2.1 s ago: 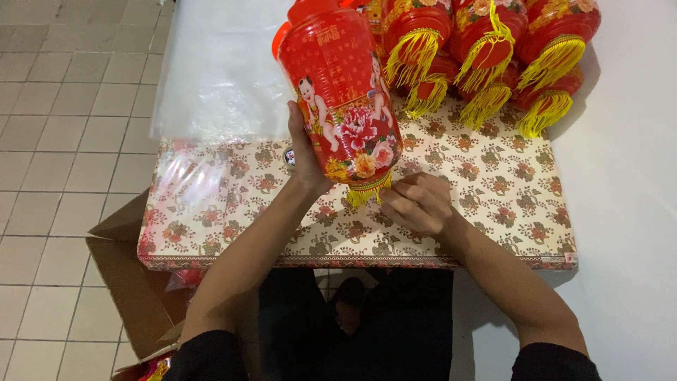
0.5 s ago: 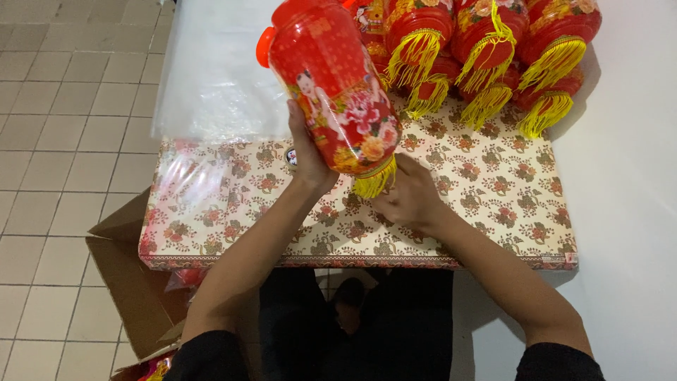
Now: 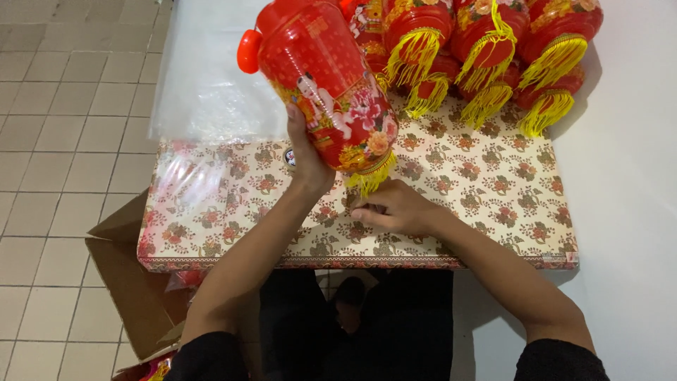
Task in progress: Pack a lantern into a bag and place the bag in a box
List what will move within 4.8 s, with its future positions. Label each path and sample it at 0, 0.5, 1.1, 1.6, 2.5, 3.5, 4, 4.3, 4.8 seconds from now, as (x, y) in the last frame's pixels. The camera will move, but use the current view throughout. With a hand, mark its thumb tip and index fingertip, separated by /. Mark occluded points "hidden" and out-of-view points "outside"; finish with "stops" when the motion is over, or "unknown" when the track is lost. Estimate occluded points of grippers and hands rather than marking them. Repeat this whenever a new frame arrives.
red lantern with yellow tassel: (330, 85) (337, 89) (324, 84) (396, 133) (422, 106) (407, 107) (388, 115) (366, 151) (355, 192)
clear plastic bag: (215, 69) (215, 69) (215, 69) (215, 69) (215, 69) (174, 116) (153, 146) (142, 199) (171, 251)
left hand: (284, 100)/(323, 81) (291, 109)/(336, 92) (277, 97)/(324, 85) (359, 126)/(350, 75) (250, 83)/(246, 73) (223, 120)/(198, 129) (207, 162)/(208, 154) (225, 176)/(222, 168) (288, 226)/(288, 217)
right hand: (353, 218)/(357, 218) (353, 206)/(367, 203) (369, 188)/(379, 197) (445, 139)/(395, 146) (469, 120)/(415, 102) (441, 130)/(417, 90) (400, 151)/(412, 78) (386, 206)/(382, 104) (379, 228)/(348, 150)

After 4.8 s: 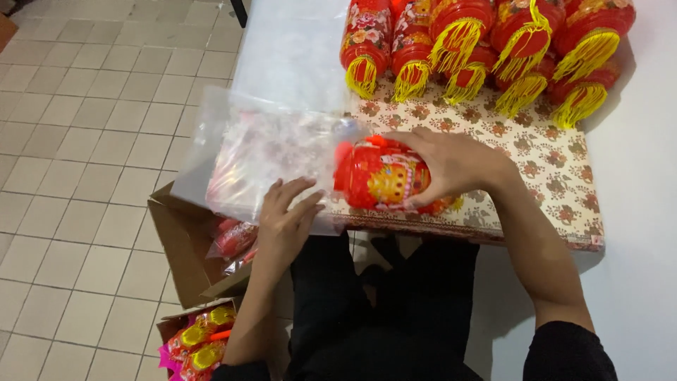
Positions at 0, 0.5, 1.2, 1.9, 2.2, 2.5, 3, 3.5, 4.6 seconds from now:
red lantern with yellow tassel: (389, 177) (369, 176) (355, 186) (349, 181) (347, 179) (343, 183) (318, 170) (315, 166) (338, 183)
clear plastic bag: (264, 161) (289, 187) (295, 195) (303, 185) (301, 182) (296, 182) (320, 195) (337, 191) (349, 188)
left hand: (324, 204)/(324, 196) (357, 218)/(370, 212) (348, 217)/(355, 212) (367, 231)/(378, 226) (389, 254)/(389, 228) (377, 233)/(394, 216) (427, 272)/(443, 257) (272, 216)/(275, 197) (268, 175)/(267, 180)
right hand: (409, 212)/(385, 138) (370, 213)/(382, 136) (388, 221)/(380, 169) (380, 216)/(398, 183) (387, 214)/(406, 195) (389, 228)/(399, 187) (368, 203)/(375, 160) (482, 252)/(486, 208) (477, 189)/(474, 188)

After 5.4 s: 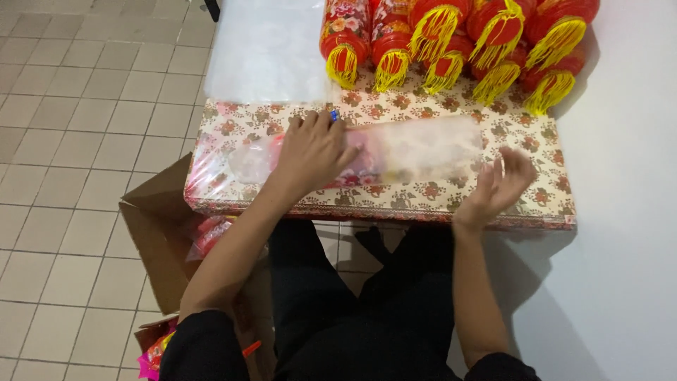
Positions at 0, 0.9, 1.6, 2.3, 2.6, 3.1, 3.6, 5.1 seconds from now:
red lantern with yellow tassel: (330, 159) (367, 241) (344, 239) (363, 178) (320, 147) (305, 155) (302, 159) hidden
clear plastic bag: (360, 155) (407, 178) (347, 233) (363, 174) (322, 141) (294, 155) (296, 160) hidden
red lantern with yellow tassel: (439, 13) (439, 13) (439, 13) hidden hidden hidden hidden (384, 17)
left hand: (359, 145)/(341, 129) (356, 162)/(393, 184) (327, 224)/(342, 210) (298, 156)/(323, 113) (328, 180)/(303, 92) (316, 159)/(323, 118) (323, 152)/(326, 140) (385, 132)/(381, 135)
right hand: (488, 158)/(519, 150) (371, 265)/(339, 265) (370, 184)/(309, 184) (376, 198)/(381, 138) (321, 165)/(329, 99) (337, 129)/(348, 140) (342, 145)/(342, 139) (369, 76)/(376, 18)

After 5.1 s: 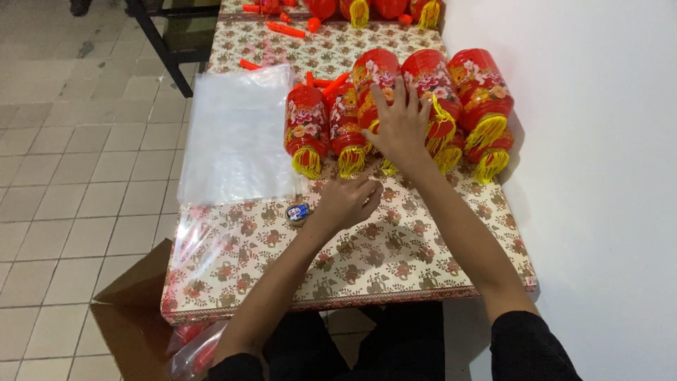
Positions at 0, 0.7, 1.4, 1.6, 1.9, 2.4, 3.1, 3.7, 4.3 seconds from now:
red lantern with yellow tassel: (379, 85) (465, 155) (430, 197) (430, 189) (425, 180) (421, 175) (427, 172) (444, 170) (444, 170)
orange plastic lantern handle: hidden (360, 175) (359, 166) (346, 169) (350, 175) (361, 191) (363, 193) (371, 200) (367, 198)
left hand: (379, 187)/(376, 189) (379, 171)/(328, 130) (354, 173)/(362, 154) (348, 178)/(354, 154) (355, 183)/(354, 166) (366, 199)/(367, 184) (367, 201)/(367, 186) (378, 211)/(380, 194) (373, 206)/(372, 194)
right hand: (365, 132)/(372, 85) (438, 182)/(481, 129) (466, 210)/(453, 172) (469, 202)/(456, 164) (465, 187)/(457, 152) (469, 200)/(462, 157) (476, 187)/(467, 156) (384, 206)/(383, 192) (376, 202)/(380, 185)

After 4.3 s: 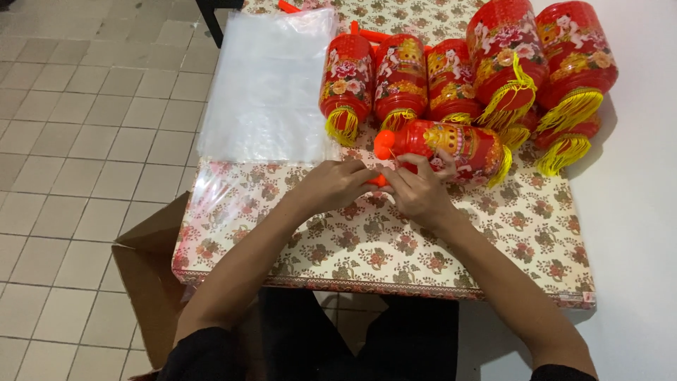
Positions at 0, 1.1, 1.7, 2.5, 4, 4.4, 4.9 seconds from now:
left hand: (377, 189)/(376, 177) (381, 179)/(382, 165) (374, 184)/(375, 166) (383, 186)/(384, 164) stops

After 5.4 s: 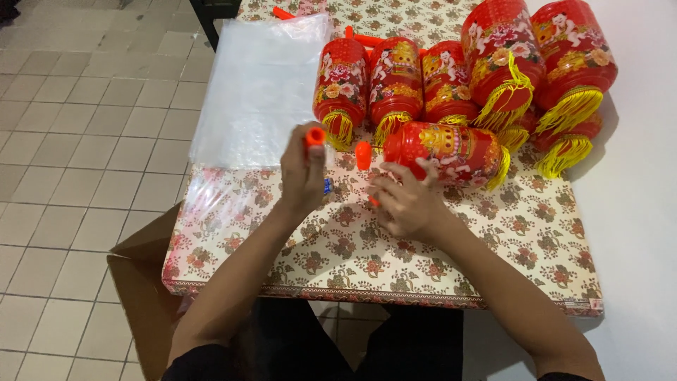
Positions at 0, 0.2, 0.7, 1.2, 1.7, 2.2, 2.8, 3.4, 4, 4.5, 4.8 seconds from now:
red lantern with yellow tassel: (445, 153) (445, 153) (445, 153) (445, 153) (445, 153) (445, 153) (445, 153) (445, 153) (456, 155) (463, 152) (463, 152)
orange plastic lantern handle: (314, 141) (296, 134) (309, 135) (347, 159) (355, 165) (360, 167) (362, 168) (343, 162) (354, 166) (369, 173) (368, 174)
blue and white batteries: (326, 185) (326, 185) (330, 180) (401, 152) (383, 171) (379, 171) (387, 171) (352, 160) hidden hidden hidden
left hand: (315, 145)/(329, 131) (294, 142)/(304, 114) (314, 143)/(318, 124) (345, 161)/(359, 151) (357, 171)/(361, 163) (358, 175)/(369, 163) (359, 174)/(374, 160) (360, 162)/(353, 168) (372, 165)/(368, 163) (372, 180)/(377, 167) (371, 185)/(376, 167)
right hand: (377, 203)/(378, 199) (358, 210)/(358, 197) (325, 187)/(327, 176) (401, 160)/(413, 148) (387, 178)/(391, 166) (380, 178)/(381, 162) (388, 178)/(401, 177) (363, 190)/(359, 181) (379, 179)/(372, 167) (384, 178)/(377, 165) (383, 181)/(381, 167)

